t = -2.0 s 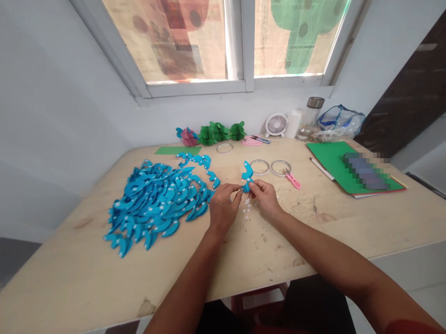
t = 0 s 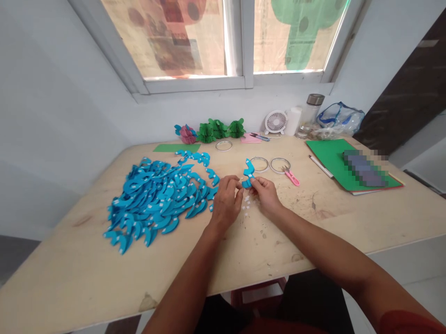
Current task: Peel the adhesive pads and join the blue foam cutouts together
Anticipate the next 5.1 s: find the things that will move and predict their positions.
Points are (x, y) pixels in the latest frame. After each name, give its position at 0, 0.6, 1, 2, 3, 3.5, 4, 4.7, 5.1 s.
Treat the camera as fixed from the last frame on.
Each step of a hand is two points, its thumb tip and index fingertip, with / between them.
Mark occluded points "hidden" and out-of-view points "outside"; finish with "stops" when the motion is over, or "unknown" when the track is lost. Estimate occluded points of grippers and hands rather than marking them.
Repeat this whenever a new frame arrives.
joined blue foam cutouts: (248, 174) (249, 174) (247, 175) (245, 173) (244, 174) (243, 173) (242, 175) (238, 177) (238, 179)
left hand: (240, 190)/(242, 191) (239, 189)/(237, 193) (243, 189)/(241, 185) (242, 189)/(239, 185) (242, 188)/(237, 185) (240, 188)/(236, 184) (237, 186)/(240, 182) (241, 192)/(242, 187) (241, 193)/(241, 189)
right hand: (250, 179)/(249, 187) (251, 179)/(250, 187) (249, 180)/(249, 188) (245, 183)/(247, 188) (243, 185)/(247, 189) (243, 185)/(246, 190) (244, 185)/(243, 187) (244, 188)/(241, 190) (243, 189)/(239, 189)

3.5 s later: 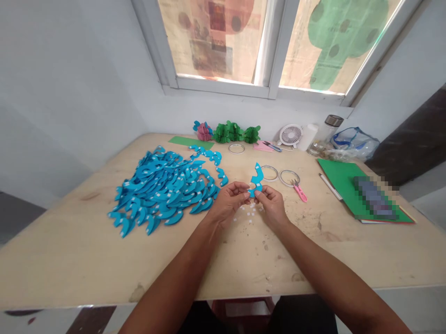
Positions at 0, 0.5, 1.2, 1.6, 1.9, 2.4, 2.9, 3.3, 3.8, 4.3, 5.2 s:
joined blue foam cutouts: (257, 180) (256, 181) (252, 183) (251, 185) (253, 184) (254, 183) (255, 182) (249, 187) (253, 197) (251, 202) (250, 202)
left hand: (252, 194)/(248, 189) (251, 192)/(253, 188) (254, 199)/(255, 194) (253, 199)/(253, 196) (251, 194)/(254, 192) (254, 197)/(255, 192) (248, 186)/(249, 187) (247, 187)/(242, 181) (251, 198)/(254, 192) (251, 193)/(255, 192) (247, 191)/(251, 192)

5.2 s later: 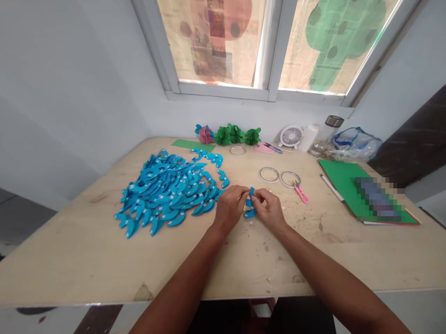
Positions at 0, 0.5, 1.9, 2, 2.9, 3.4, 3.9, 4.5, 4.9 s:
joined blue foam cutouts: (250, 203) (250, 205) (249, 205) (249, 205) (251, 202) (254, 198) (249, 190) stops
left hand: (247, 193)/(251, 194) (247, 193)/(249, 197) (245, 192)/(249, 195) (244, 192)/(249, 196) (242, 190)/(243, 195) (253, 200)/(253, 196) (247, 192)/(245, 186) (250, 194)/(251, 195) (250, 194)/(251, 199)
right hand: (254, 198)/(252, 201) (253, 200)/(252, 203) (252, 198)/(251, 202) (252, 198)/(251, 202) (254, 193)/(254, 196) (258, 190)/(256, 191) (251, 197)/(250, 199) stops

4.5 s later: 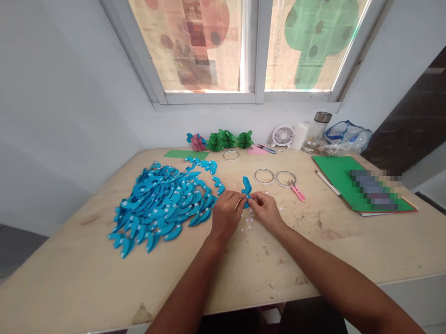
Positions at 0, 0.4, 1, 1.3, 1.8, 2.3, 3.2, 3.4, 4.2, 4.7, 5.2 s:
right hand: (248, 201)/(247, 203) (249, 204)/(247, 206) (247, 204)/(246, 206) (248, 202)/(246, 205) (248, 201)/(246, 204) (248, 200)/(248, 203) (253, 194)/(252, 196) stops

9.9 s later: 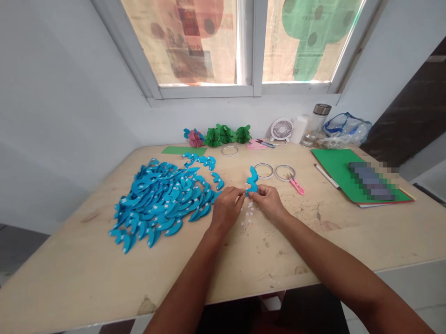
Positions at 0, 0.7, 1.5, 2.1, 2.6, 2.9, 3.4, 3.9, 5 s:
left hand: (243, 195)/(247, 194) (242, 195)/(245, 197) (243, 193)/(245, 197) (238, 195)/(242, 196) (236, 196)/(240, 193) (240, 192)/(241, 195) (243, 194)/(242, 198) (242, 190)/(244, 194) (215, 186)/(217, 186)

